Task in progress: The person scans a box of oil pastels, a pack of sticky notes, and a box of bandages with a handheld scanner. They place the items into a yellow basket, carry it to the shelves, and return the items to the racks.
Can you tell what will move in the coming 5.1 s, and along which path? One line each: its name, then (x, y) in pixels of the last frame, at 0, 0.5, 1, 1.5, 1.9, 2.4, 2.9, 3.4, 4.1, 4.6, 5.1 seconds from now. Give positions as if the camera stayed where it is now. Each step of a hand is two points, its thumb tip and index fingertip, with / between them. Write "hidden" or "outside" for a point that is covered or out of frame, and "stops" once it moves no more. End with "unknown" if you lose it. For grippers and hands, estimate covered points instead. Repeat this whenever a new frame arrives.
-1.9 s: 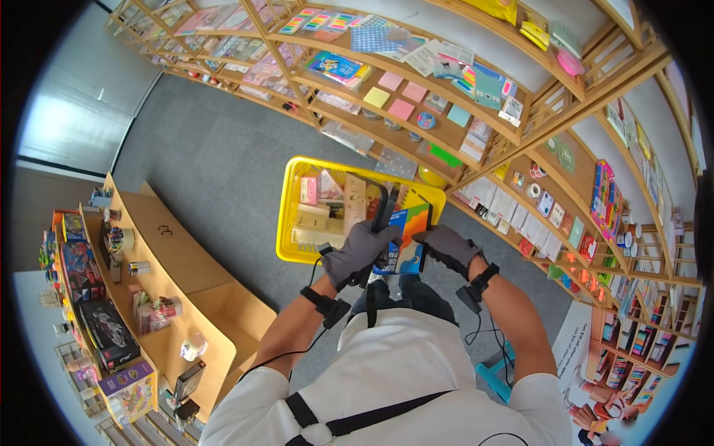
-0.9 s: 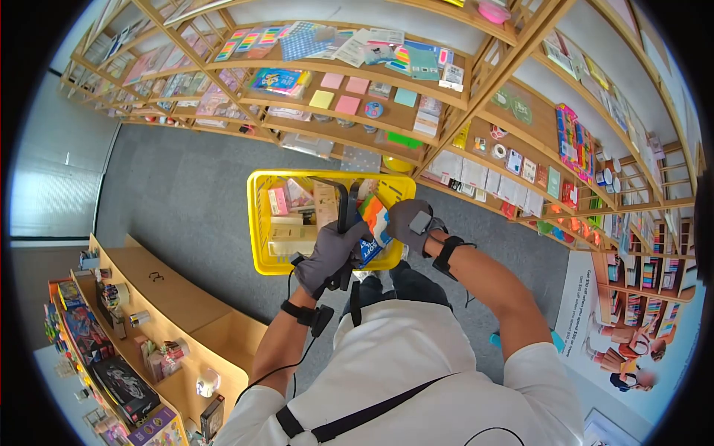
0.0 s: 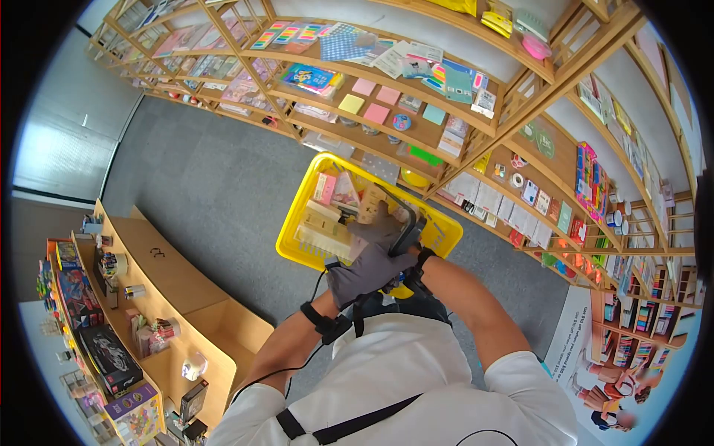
yellow shopping basket: (366, 225) (362, 222) (343, 229) (315, 250) (299, 284) (299, 289) (308, 281) (307, 286) (298, 302) (282, 294) (252, 245)
blue box of oil pastels: (393, 281) (392, 272) (382, 252) (349, 246) (323, 265) (321, 273) (328, 267) (327, 270) (318, 287) (303, 278) (283, 232)
long pink stationery pack: (370, 206) (367, 207) (419, 239) (512, 206) (571, 185) (556, 159) (569, 167) stops
left hand: (411, 257)/(408, 253) (404, 252)/(402, 257) (372, 225)/(373, 238) (302, 230)/(315, 234) (290, 271)/(295, 266) (278, 272)/(286, 272) (276, 273)/(292, 275) (280, 276)/(294, 277) (297, 311)/(290, 307) (276, 302)/(275, 298) (247, 237)/(257, 232)
right hand: (360, 223)/(369, 213) (372, 234)/(371, 224) (423, 251)/(412, 244) (526, 212)/(508, 198) (589, 195)/(572, 171) (559, 163)/(558, 156) (576, 163)/(582, 152) (560, 163)/(576, 149) (553, 159)/(562, 149) (446, 209)/(453, 210) (334, 229)/(341, 224)

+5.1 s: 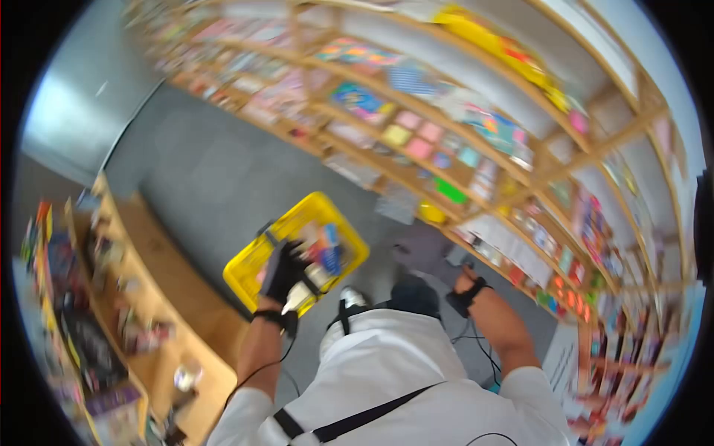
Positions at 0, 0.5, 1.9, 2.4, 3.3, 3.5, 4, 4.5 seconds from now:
yellow shopping basket: (296, 258) (272, 213) (208, 175) (168, 186) (169, 124) (167, 114) (149, 120) (120, 136)
blue box of oil pastels: (331, 249) (322, 208) (240, 171) (196, 169) (194, 126) (190, 121) (174, 126) (141, 134)
left hand: (292, 248)/(302, 244) (278, 195)/(296, 204) (202, 161)/(213, 168) (169, 164)/(178, 168) (173, 114)/(179, 118) (170, 105)/(176, 109) (152, 112)/(156, 115) (126, 125)/(129, 127)
right hand: (393, 252)/(398, 249) (332, 227)/(325, 205) (232, 182)/(238, 182) (199, 173)/(198, 169) (198, 120)/(196, 113) (192, 117)/(192, 112) (175, 123)/(177, 123) (141, 136)/(145, 134)

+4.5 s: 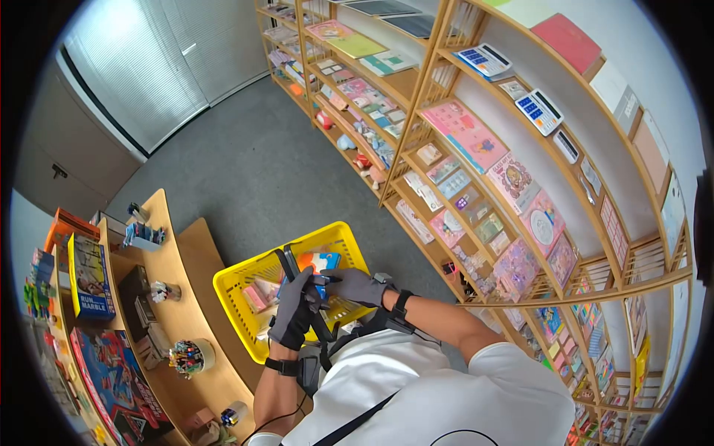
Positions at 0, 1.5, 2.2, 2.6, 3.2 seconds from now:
yellow shopping basket: (293, 292) (261, 136) (218, 160) (217, 165) (218, 158)
blue box of oil pastels: (318, 274) (286, 138) (329, 76) (366, 71) (408, 67)
left hand: (306, 269)/(317, 283) (269, 127)/(275, 137) (220, 145)/(225, 150) (209, 159)/(216, 162) (212, 141)/(221, 145)
right hand: (328, 290)/(324, 275) (294, 133)/(288, 139) (334, 80)/(331, 83) (364, 75)/(362, 76) (407, 67)/(406, 67)

